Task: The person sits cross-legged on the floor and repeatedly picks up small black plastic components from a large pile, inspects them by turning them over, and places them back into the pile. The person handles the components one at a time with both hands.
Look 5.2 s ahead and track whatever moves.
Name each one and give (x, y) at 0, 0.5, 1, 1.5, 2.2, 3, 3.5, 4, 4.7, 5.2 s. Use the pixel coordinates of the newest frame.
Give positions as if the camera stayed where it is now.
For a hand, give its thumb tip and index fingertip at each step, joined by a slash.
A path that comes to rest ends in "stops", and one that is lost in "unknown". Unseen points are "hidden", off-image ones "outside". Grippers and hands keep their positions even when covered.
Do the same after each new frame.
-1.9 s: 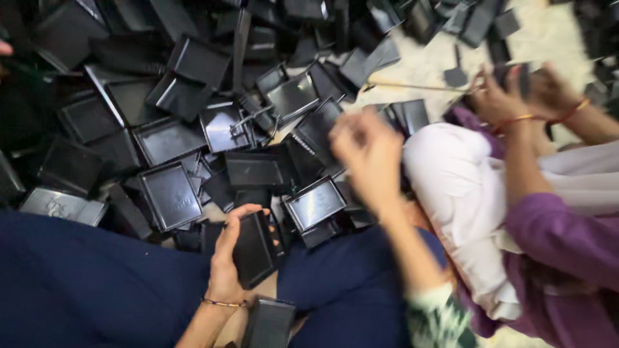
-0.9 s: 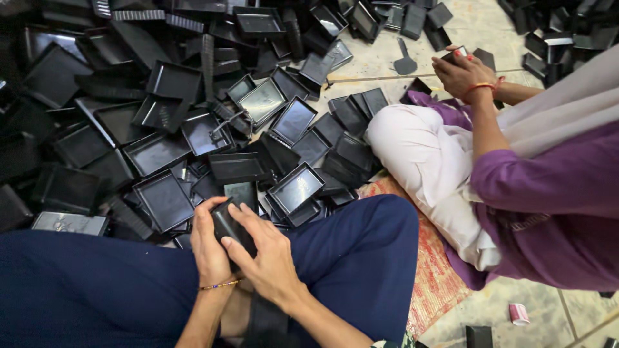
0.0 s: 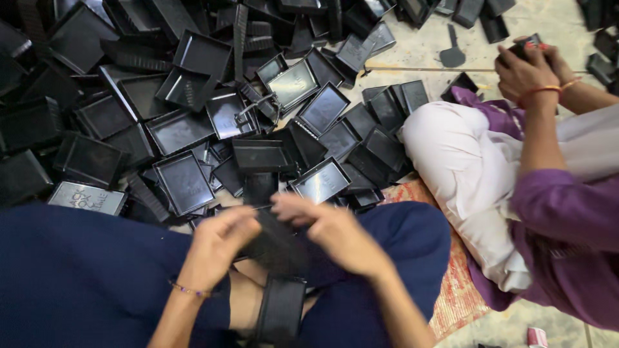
black plastic case: (274, 244) (271, 274) (269, 300) (267, 322) (267, 322) (267, 322) (267, 322) (267, 322) (302, 284) hidden
black ribbed plastic case: hidden hidden hidden (267, 222) (266, 204) (274, 211) (257, 210) (294, 211) (308, 268) hidden
left hand: (258, 233)/(261, 223) (306, 286)/(302, 284) (305, 252)/(307, 241) (249, 189)/(264, 184) (238, 176)/(257, 176) (234, 176)/(269, 177) (231, 177)/(264, 180) (272, 200)/(268, 190) (284, 247)/(286, 228) unknown
right hand: (307, 214)/(288, 194) (430, 20)/(431, 27) unknown

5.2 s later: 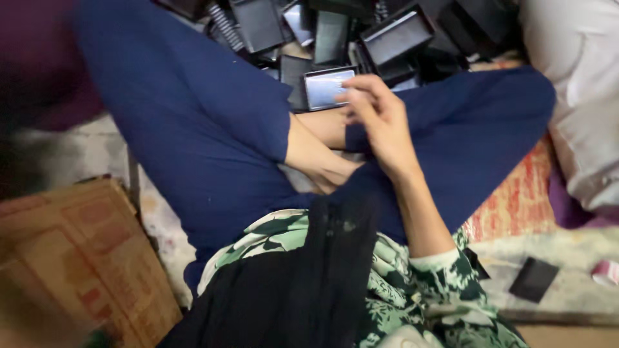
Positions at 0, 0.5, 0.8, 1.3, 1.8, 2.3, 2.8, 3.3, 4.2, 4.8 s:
black plastic case: hidden hidden hidden hidden hidden outside outside outside outside (351, 83)
right hand: (348, 93)/(341, 81) (349, 99)/(343, 91) outside unknown

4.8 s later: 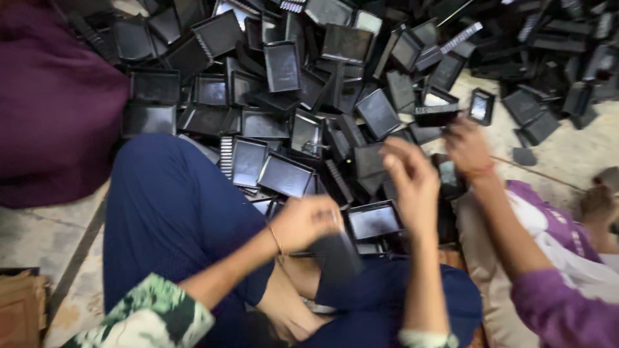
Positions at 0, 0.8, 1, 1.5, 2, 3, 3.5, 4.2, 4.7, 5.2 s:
black plastic case: (335, 251) (295, 315) (295, 315) (295, 315) (295, 315) (320, 266) hidden hidden hidden hidden
black plastic case: hidden (284, 169) (304, 181) (306, 185) (309, 190) (337, 247) hidden hidden hidden hidden
black plastic case: hidden hidden hidden hidden hidden hidden hidden hidden (400, 152) (384, 146)
left hand: (337, 227)/(333, 220) (266, 150)/(268, 148) (284, 153)/(284, 138) (282, 163)/(305, 155) (293, 160)/(310, 158) (283, 151)/(288, 159) (284, 166)/(289, 170) (298, 198)/(300, 203) (310, 150)/(301, 136) (306, 123)/(300, 117)
right hand: (388, 161)/(390, 145) (281, 191)/(278, 153) (298, 183)/(309, 148) (300, 186)/(315, 158) (308, 219)/(327, 186) (324, 247)/(330, 218) outside (417, 121)/(424, 114) (411, 134)/(414, 123) (398, 163)/(397, 141)

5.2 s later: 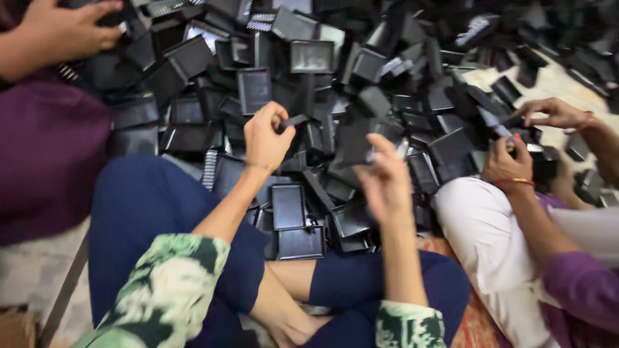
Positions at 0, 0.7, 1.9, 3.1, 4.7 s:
black plastic case: (362, 142) (304, 228) (304, 212) (292, 221) (298, 317)
black plastic case half: (292, 124) (301, 219) hidden hidden hidden
left hand: (287, 130)/(281, 125) (310, 185)/(316, 182) (301, 189)/(302, 195) (286, 181)/(298, 182) (294, 156)/(314, 158)
right hand: (377, 156)/(373, 136) (328, 177)/(314, 183) (311, 224)/(320, 198) (293, 239)/(307, 205) unknown

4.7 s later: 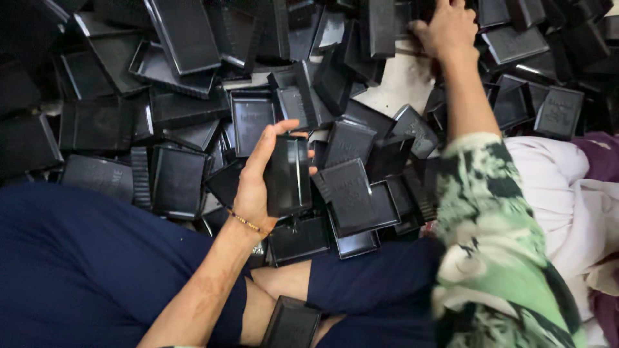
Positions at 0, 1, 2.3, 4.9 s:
black plastic case: (291, 324) (291, 324) (294, 343) hidden
black plastic case: (288, 175) (312, 179) (303, 323) hidden
left hand: (265, 130)/(296, 123) (269, 135)/(309, 136) (290, 295)/(290, 249) (347, 250)/(332, 311)

